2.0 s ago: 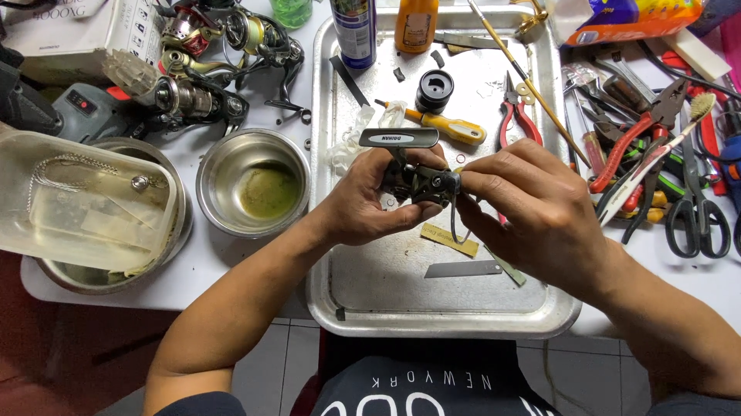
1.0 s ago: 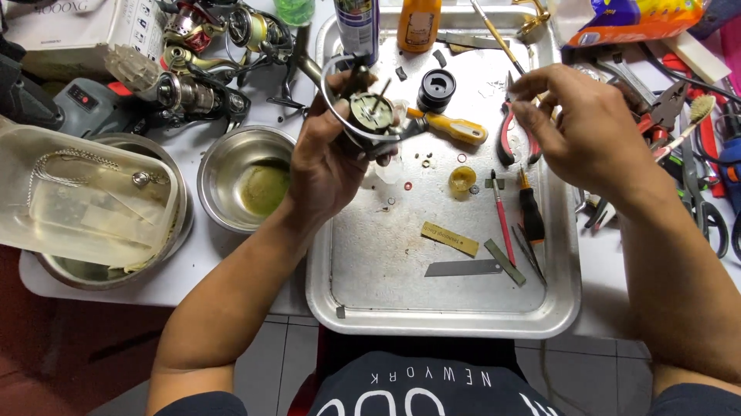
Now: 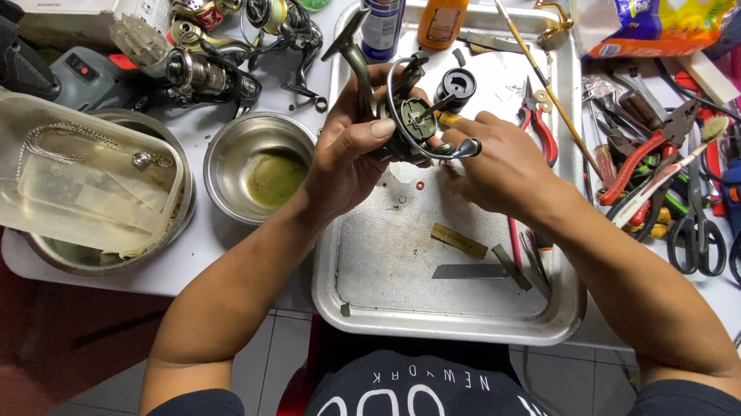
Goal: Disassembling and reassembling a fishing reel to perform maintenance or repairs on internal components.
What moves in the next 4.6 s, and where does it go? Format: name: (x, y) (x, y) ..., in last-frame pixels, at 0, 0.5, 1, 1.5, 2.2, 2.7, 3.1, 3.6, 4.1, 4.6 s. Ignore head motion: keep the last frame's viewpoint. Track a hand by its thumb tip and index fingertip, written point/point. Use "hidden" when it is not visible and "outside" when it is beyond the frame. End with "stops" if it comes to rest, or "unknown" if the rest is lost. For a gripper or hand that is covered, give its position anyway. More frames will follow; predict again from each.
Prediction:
dark spinning reel body with wire bail: (405, 122) (425, 148) (434, 156) (441, 164) (436, 166) (431, 172) (438, 181) (443, 187) (445, 189) (448, 190)
small brass rotor nut: (470, 167) (503, 171) (526, 155) (507, 161) (504, 168) (451, 178) (452, 185) hidden hidden hidden
left hand: (388, 128)/(404, 71) (416, 153)/(434, 102) (428, 162)/(444, 114) (439, 170)/(454, 125) (430, 169)/(448, 125) (412, 173)/(446, 129) (421, 184)/(454, 143) (430, 191)/(461, 147) (435, 191)/(459, 149) (439, 198)/(465, 154)
right hand: (445, 175)/(450, 150) (514, 178)/(507, 160) (542, 158)/(529, 140) (521, 165)/(513, 151) (506, 185)/(509, 162) (495, 206)/(508, 182) (493, 217)/(504, 197) (486, 218)/(504, 196) (471, 220)/(491, 196) (463, 233)/(477, 185)

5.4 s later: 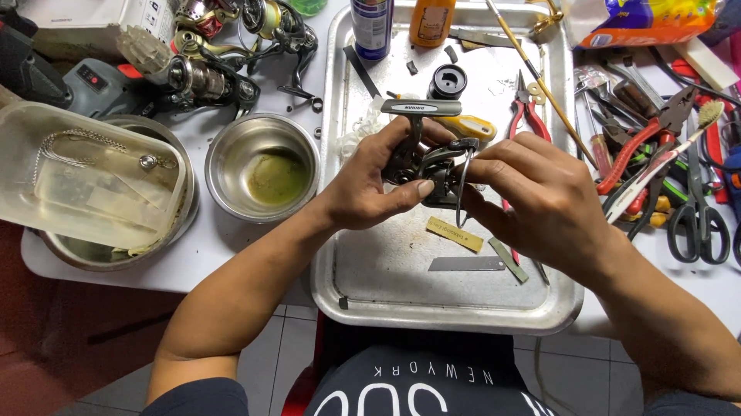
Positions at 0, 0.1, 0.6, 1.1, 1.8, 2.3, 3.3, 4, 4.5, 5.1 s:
right hand: (456, 182)/(463, 174) (453, 188)/(469, 178) (455, 186)/(465, 175) (456, 181)/(465, 176) (459, 184)/(482, 180) (456, 184)/(464, 175) (459, 187)/(471, 174) (458, 181)/(478, 172) (458, 179)/(474, 173) (453, 180)/(463, 171)

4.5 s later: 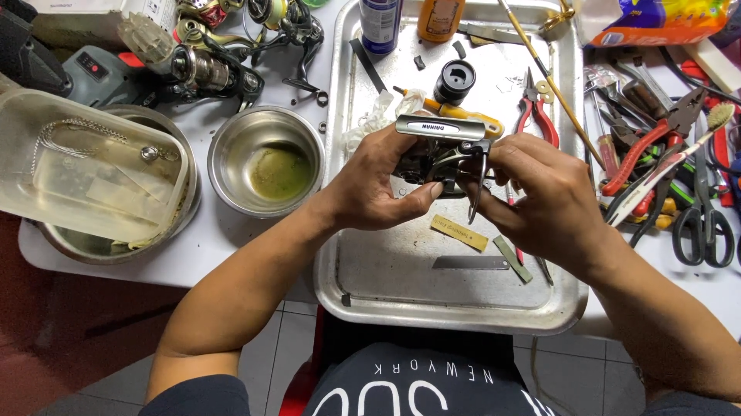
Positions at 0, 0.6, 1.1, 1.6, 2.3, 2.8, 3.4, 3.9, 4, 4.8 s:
left hand: (435, 187)/(444, 145) (435, 184)/(448, 133) (435, 184)/(454, 134) (436, 185)/(454, 135) (437, 184)/(452, 132) (436, 184)/(453, 134) (437, 186)/(447, 145) (437, 185)/(445, 146) (438, 188)/(450, 136) (436, 187)/(448, 140)
right hand: (466, 177)/(483, 171) (461, 177)/(473, 169) (463, 180)/(468, 172) (466, 180)/(480, 167) (465, 179)/(480, 166) (466, 179)/(482, 168) (466, 180)/(475, 167) (468, 180)/(483, 173) (469, 180)/(478, 171) (472, 174)/(478, 168)

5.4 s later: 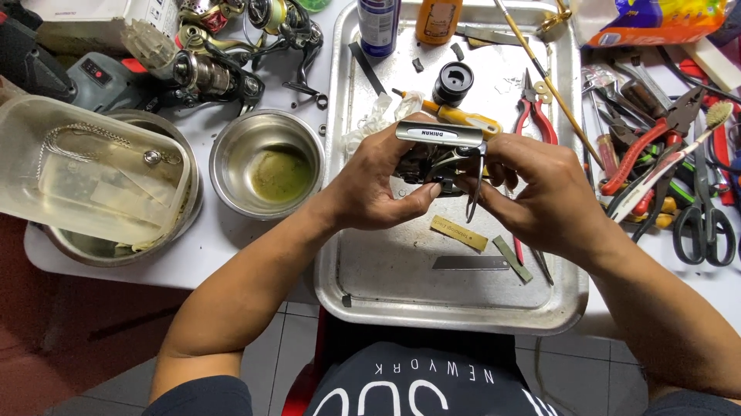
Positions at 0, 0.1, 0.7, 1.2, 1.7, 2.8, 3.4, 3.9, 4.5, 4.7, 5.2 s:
right hand: (462, 182)/(470, 167) (467, 183)/(474, 168) (459, 173)/(468, 168) (462, 179)/(468, 165) (459, 173)/(469, 169) (462, 183)/(472, 162) (456, 175)/(466, 169) (464, 175)/(487, 179) (467, 180)/(475, 167) (458, 186)/(453, 178) (456, 191)/(464, 173)

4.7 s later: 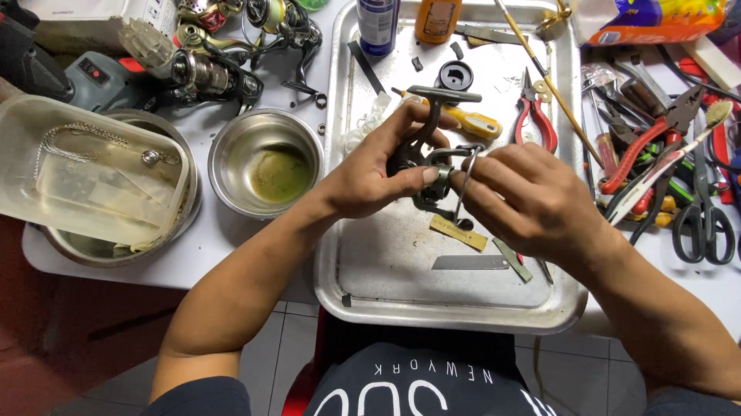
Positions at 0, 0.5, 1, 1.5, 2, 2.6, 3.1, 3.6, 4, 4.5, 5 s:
dark spinning reel body with wire bail: (428, 169) (432, 169) (432, 168) (431, 174) (430, 178) (433, 173) (418, 148) (399, 134) (390, 127) (401, 107) (418, 110)
small brass rotor nut: hidden hidden hidden hidden hidden hidden hidden (405, 138) (395, 131) (407, 108) (425, 114)
left hand: (433, 174)/(446, 129) (440, 179)/(453, 134) (442, 180)/(457, 138) (446, 185)/(456, 141) (441, 171)/(456, 149) (444, 188)/(461, 145) (423, 138)/(437, 111) (393, 104)/(415, 100) (387, 97)/(407, 98) (386, 100)/(411, 75) (400, 111)/(424, 81)
right hand: (459, 187)/(455, 179) (457, 192)/(465, 174) (465, 186)/(468, 174) (461, 191)/(462, 185) (452, 206)/(460, 182) (458, 191)/(461, 177) (483, 176)/(504, 133) (573, 115)/(584, 54) (577, 94)/(577, 80) (597, 88)/(610, 80) (713, 54)/(708, 51)

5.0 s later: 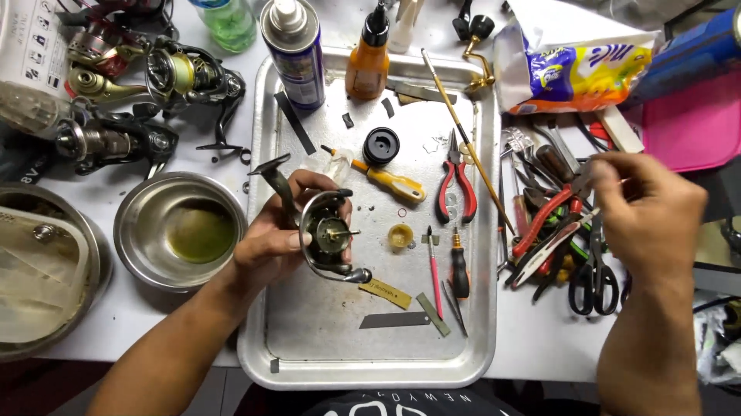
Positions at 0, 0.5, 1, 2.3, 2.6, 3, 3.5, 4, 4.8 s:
dark spinning reel body with wire bail: (324, 231) (330, 245) (300, 264) (312, 251) (312, 264) (328, 286) (307, 270) (318, 277) (310, 269)
small brass rotor nut: (331, 235) (337, 249) (305, 267) hidden hidden hidden hidden hidden hidden
silver offset ring wrench: hidden hidden (551, 187) (382, 268) (378, 281) (393, 303) (370, 291) (384, 287) (370, 292)
left hand: (302, 241)/(334, 193) (307, 257)/(340, 206) (276, 251)/(319, 227) (319, 215)/(330, 212) (329, 232)/(341, 230) (353, 270)/(365, 272) (311, 233)/(323, 223) (334, 253)/(345, 248) (314, 236)/(326, 223)
right hand: (599, 164)/(597, 158) (507, 195)/(512, 195) (543, 187)/(547, 189) (393, 281)/(378, 258) (393, 294)/(376, 269) (407, 314)/(406, 303) (383, 306)/(382, 317) (396, 293)/(394, 289) (382, 304)/(383, 319)

